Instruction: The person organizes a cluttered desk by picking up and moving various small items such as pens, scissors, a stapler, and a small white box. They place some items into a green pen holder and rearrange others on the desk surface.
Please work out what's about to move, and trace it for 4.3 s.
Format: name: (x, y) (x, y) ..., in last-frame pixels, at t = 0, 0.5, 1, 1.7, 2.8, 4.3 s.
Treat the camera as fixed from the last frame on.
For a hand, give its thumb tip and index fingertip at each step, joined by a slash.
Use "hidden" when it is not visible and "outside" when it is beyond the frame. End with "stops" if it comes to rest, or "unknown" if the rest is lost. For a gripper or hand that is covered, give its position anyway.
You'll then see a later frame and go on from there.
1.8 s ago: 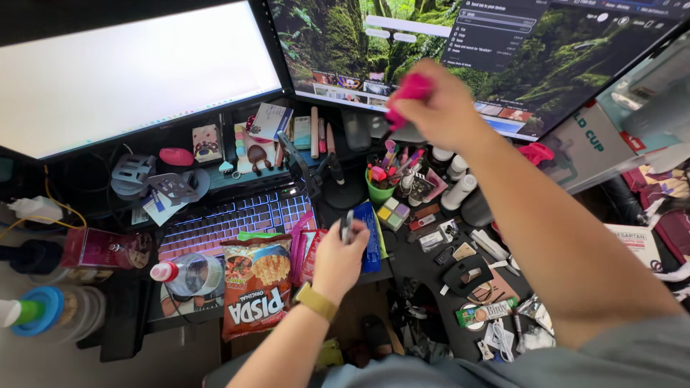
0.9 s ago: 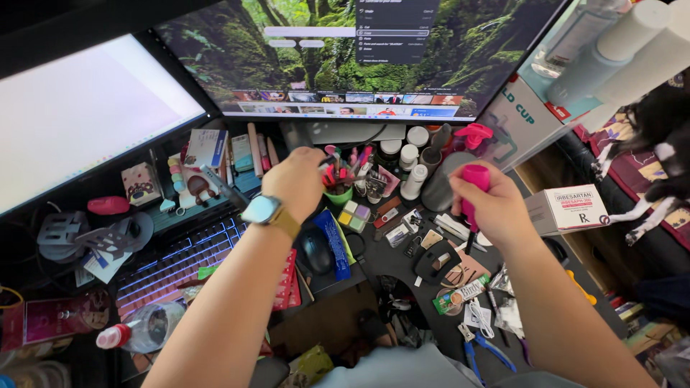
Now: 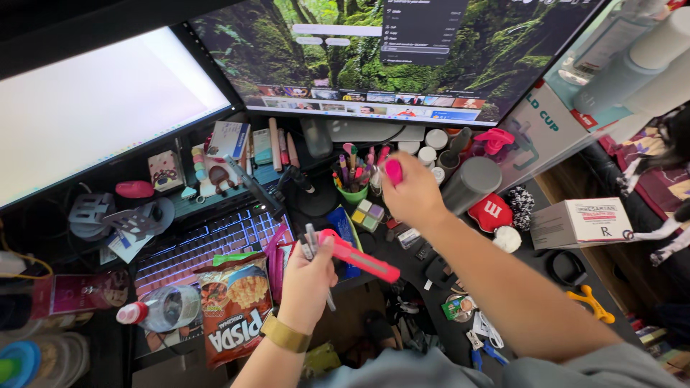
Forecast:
magenta-handled tool: (394, 171) (382, 139) (426, 258) (469, 266) (465, 259) (493, 260)
pink box cutter: (359, 257) (336, 269) (416, 259) (462, 264) (458, 258) (484, 260)
bunch of grey and black marker pens: (314, 250) (306, 257) (319, 198) (328, 157) (305, 161) (325, 160)
left hand: (328, 236)/(332, 239) (308, 234)/(321, 236) (338, 193)/(340, 198) (333, 164)/(326, 167) (317, 158)/(305, 159) (330, 168)/(326, 166)
right hand: (381, 173)/(387, 163) (362, 153)/(374, 137) (406, 281)/(403, 260) (442, 283)/(445, 269) (435, 276)/(436, 261) (460, 273)/(455, 255)

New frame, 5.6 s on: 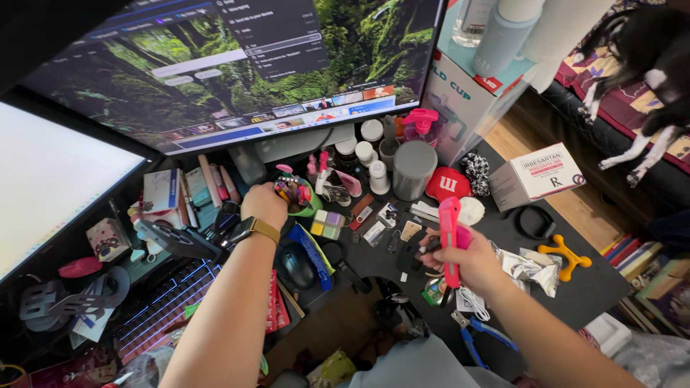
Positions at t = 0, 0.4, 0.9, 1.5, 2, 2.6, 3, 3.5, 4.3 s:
magenta-handled tool: (461, 237) (470, 243) (447, 262) (477, 239) (479, 230) stops
pink box cutter: (450, 241) (452, 239) (428, 259) (470, 256) (439, 256) stops
bunch of grey and black marker pens: hidden hidden hidden (340, 249) (369, 246) (317, 185) (314, 186) stops
left hand: (277, 193)/(275, 192) (278, 197)/(274, 193) (279, 199)/(277, 195) (352, 242)/(360, 252) (384, 248)/(379, 232) (275, 208)/(280, 195) (278, 208)/(283, 198) (283, 199)/(280, 198) (274, 216)/(278, 211)
right hand: (438, 255)/(432, 233) (463, 264)/(469, 253) (448, 278)/(446, 253) (469, 247)/(480, 224) (376, 274)/(366, 250) (312, 202)/(319, 196) (304, 203)/(317, 199) stops

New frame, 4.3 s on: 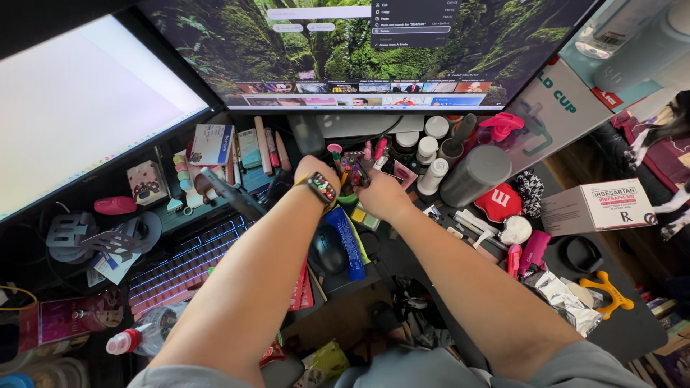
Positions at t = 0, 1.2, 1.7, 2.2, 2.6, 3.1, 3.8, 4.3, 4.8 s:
bunch of grey and black marker pens: (361, 172) hidden (503, 211) (542, 258) (528, 222) (347, 173) (363, 163) (346, 169) (330, 181)
long flat brown nail file: hidden (353, 181) (479, 204) (537, 307) (537, 297) stops
dark knife sheath: hidden hidden hidden (443, 265) (410, 271) (320, 248) (306, 193) (308, 186) (317, 204)
left hand: (321, 192)/(323, 189) (330, 188)/(329, 187) (340, 219)/(338, 218) (455, 274)/(453, 268) (414, 257)/(414, 259) (336, 242)/(333, 254) (325, 186)/(313, 180) (322, 179)/(311, 170) (339, 197)/(326, 200)
right hand: (354, 189)/(367, 184) (354, 191)/(352, 178) (467, 211)/(479, 198) (529, 263)/(547, 267) (514, 228)/(506, 233) (325, 179)/(334, 176) (371, 149)/(366, 140) (358, 147)/(357, 143) (341, 145)/(353, 142)

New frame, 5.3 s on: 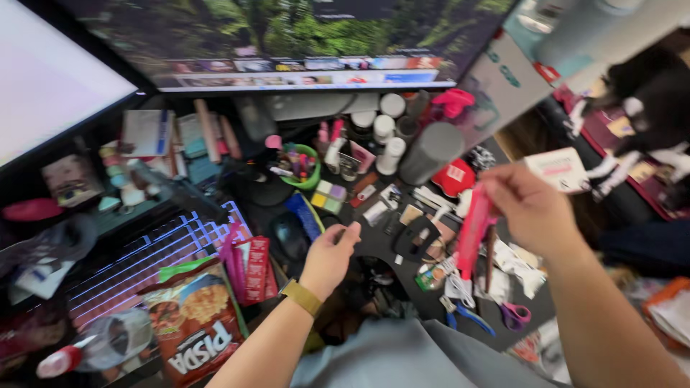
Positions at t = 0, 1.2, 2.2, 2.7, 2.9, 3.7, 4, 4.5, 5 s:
pink box cutter: (472, 230) (523, 270) stops
small knife with dark brown handle: hidden hidden (457, 227) (383, 230) (331, 242) outside outside hidden hidden
dark knife sheath: hidden (377, 265) (393, 256) (355, 256) (306, 268) outside outside hidden hidden
left hand: (356, 226)/(355, 242) (375, 250)/(391, 267) (395, 262)/(400, 253) (369, 264)/(365, 254) (318, 280)/(313, 269) outside unknown
right hand: (490, 184)/(482, 176) (461, 254)/(444, 234) (470, 229)/(474, 200) (391, 232)/(381, 202) (343, 244)/(326, 208) (76, 236)/outside outside (87, 340)/(9, 315) (316, 286)/(310, 260)

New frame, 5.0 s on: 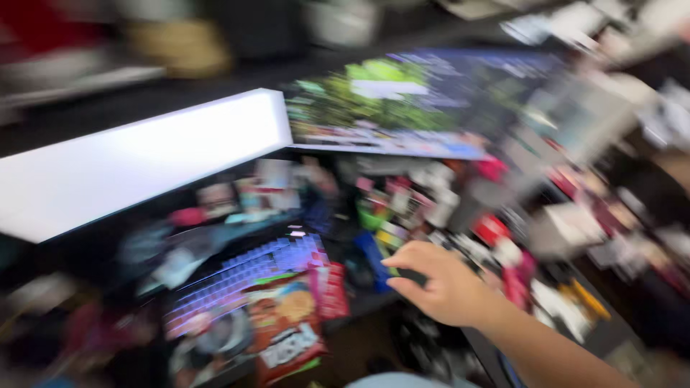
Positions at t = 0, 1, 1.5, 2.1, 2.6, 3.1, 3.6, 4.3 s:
bunch of grey and black marker pens: (363, 213) (363, 213) (363, 213) (378, 197) (378, 199) (387, 205) stops
long flat brown nail file: hidden (543, 299) (545, 287) (546, 289) (511, 267) (466, 250) (472, 233) (397, 202)
left hand: (78, 149)/(67, 131) (480, 319)/(476, 307) (431, 271)/(417, 254) (404, 195)/(356, 184) (390, 206)/(363, 181) (384, 210)/(353, 194) (389, 226)/(382, 204) (384, 226)/(374, 192)
right hand: (398, 286)/(394, 267) (546, 323)/(553, 323) (536, 304)/(555, 291) (537, 295)/(545, 295) (511, 270)/(510, 267) (469, 264)/(477, 254) (475, 239)/(481, 233) (392, 204)/(395, 191)

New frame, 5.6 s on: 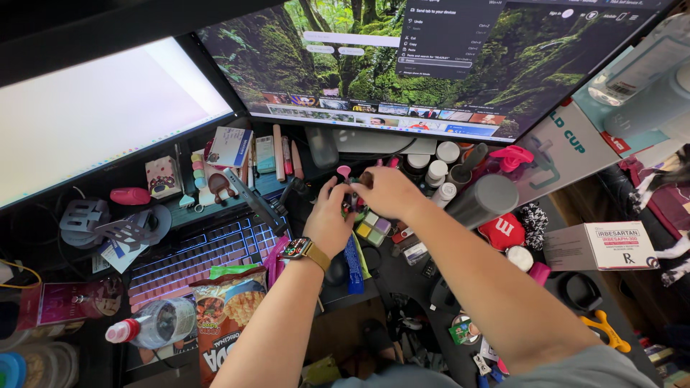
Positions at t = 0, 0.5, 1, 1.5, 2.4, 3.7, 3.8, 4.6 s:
left hand: (355, 217)/(350, 190) (360, 221)/(348, 185) (411, 271)/(408, 260) (463, 367)/(464, 355) (469, 361)/(464, 340) (263, 347)/(255, 330) (265, 349)/(255, 333) (345, 327)/(344, 316)
right hand: (353, 187)/(363, 184) (372, 187)/(382, 183) (537, 331)/(547, 332) outside outside (273, 147)/(277, 146) (266, 146)/(270, 144) (434, 288)/(437, 287)

